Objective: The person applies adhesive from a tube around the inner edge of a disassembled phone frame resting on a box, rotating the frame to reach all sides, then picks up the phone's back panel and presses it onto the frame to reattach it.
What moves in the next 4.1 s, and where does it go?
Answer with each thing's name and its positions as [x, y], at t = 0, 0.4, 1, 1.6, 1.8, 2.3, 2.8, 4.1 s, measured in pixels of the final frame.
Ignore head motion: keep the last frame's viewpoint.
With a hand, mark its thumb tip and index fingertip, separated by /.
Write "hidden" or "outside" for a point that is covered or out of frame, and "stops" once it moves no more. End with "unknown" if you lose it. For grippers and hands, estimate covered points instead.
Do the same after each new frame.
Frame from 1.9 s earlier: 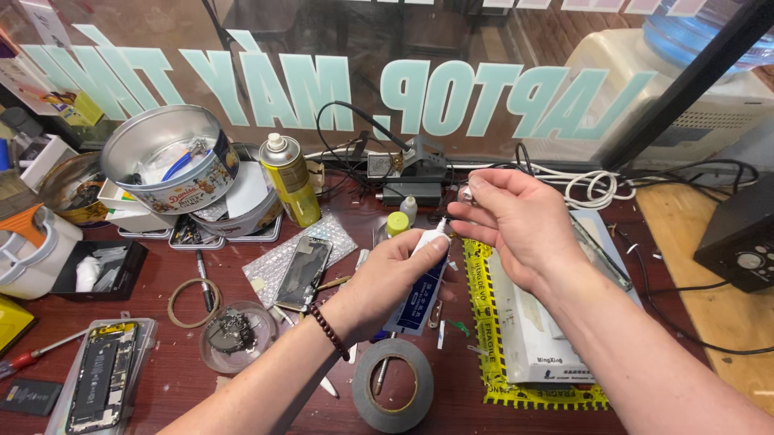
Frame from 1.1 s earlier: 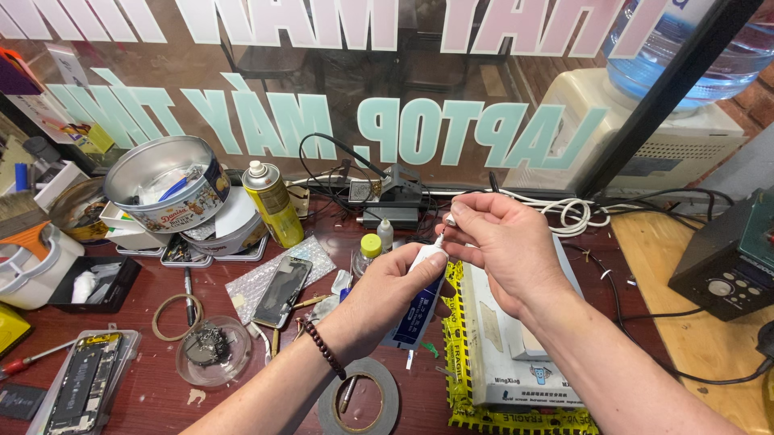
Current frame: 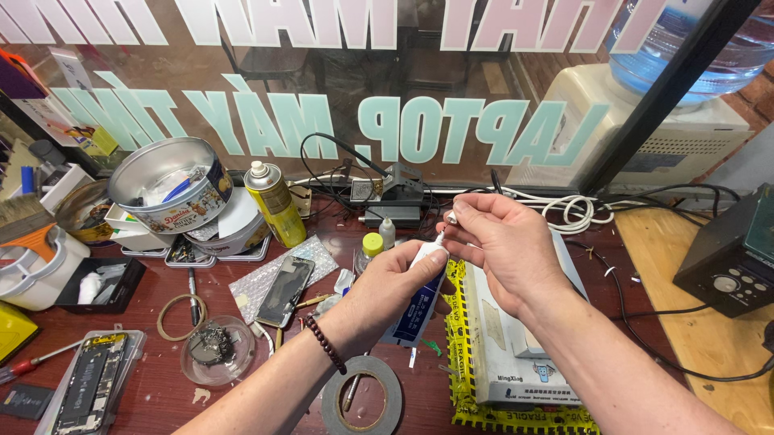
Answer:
blue and white adhesive tube: [418, 298] [419, 300] [414, 255] [394, 267] [368, 265] [181, 290] [177, 328] [177, 328]
small white tube cap: [451, 217] [450, 220] [439, 239] [413, 259] [385, 260] [189, 278] [199, 289] [199, 289]
black phone panel: [285, 291] [285, 291] [285, 291] [285, 291] [285, 291] [285, 291] [284, 291] [504, 256]
left hand: [442, 252]/[446, 272] [441, 254]/[448, 270] [443, 255]/[437, 263] [413, 277]/[404, 255] [370, 279]/[362, 258] [190, 297]/[178, 290] [272, 276]/[260, 271] [493, 257]/[503, 263]
right hand: [461, 205]/[454, 203] [459, 207]/[454, 205] [446, 230]/[445, 229] [417, 250]/[430, 263] [384, 244]/[391, 275] [376, 287]/[379, 296] [404, 297]/[401, 277] [574, 265]/[529, 270]

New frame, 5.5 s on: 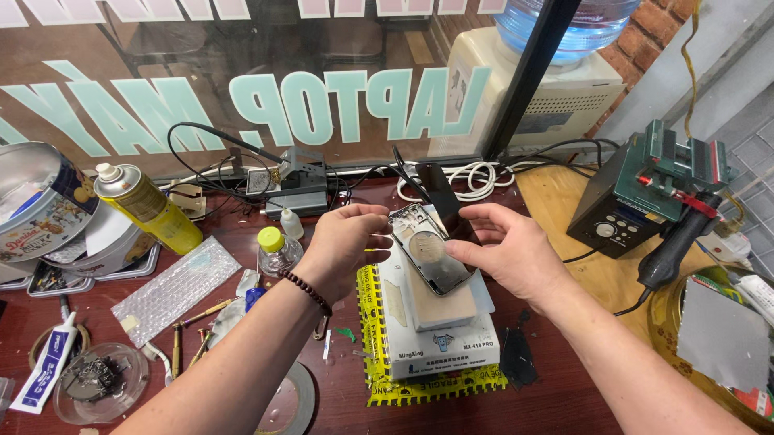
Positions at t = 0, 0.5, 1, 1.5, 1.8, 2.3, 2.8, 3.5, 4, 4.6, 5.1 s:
black phone panel: [445, 208] [477, 226] [448, 209] [480, 215] [478, 210] [442, 215] [433, 231] [427, 233] [424, 237] stops
left hand: [384, 222]/[387, 215] [375, 218]/[383, 218] [384, 214]/[390, 222] [382, 214]/[389, 219] [385, 219]/[398, 222] [375, 207]/[390, 217] [380, 217]/[396, 219] [377, 206]/[395, 219] [377, 206]/[398, 219] [376, 212]/[397, 219] [377, 215]/[397, 221]
right hand: [450, 250]/[459, 217] [474, 221]/[470, 213] [454, 248]/[463, 223] [484, 224]/[479, 211] [492, 221]/[479, 214] [458, 247]/[462, 221] [441, 266]/[449, 234] [430, 266]/[442, 235] [429, 272]/[438, 241] stops

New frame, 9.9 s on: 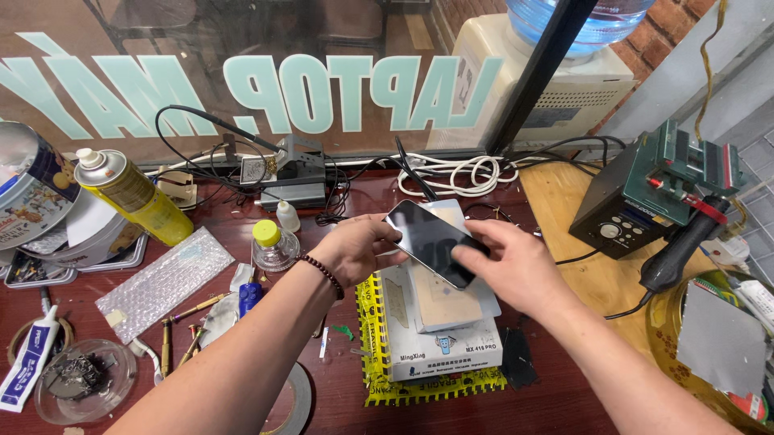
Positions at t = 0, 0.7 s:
black phone panel: [437, 243] [433, 221]
open phone frame: [434, 248] [432, 226]
left hand: [397, 232]/[398, 221] [389, 214]/[386, 202]
right hand: [460, 255]/[471, 225] [474, 250]/[474, 257]

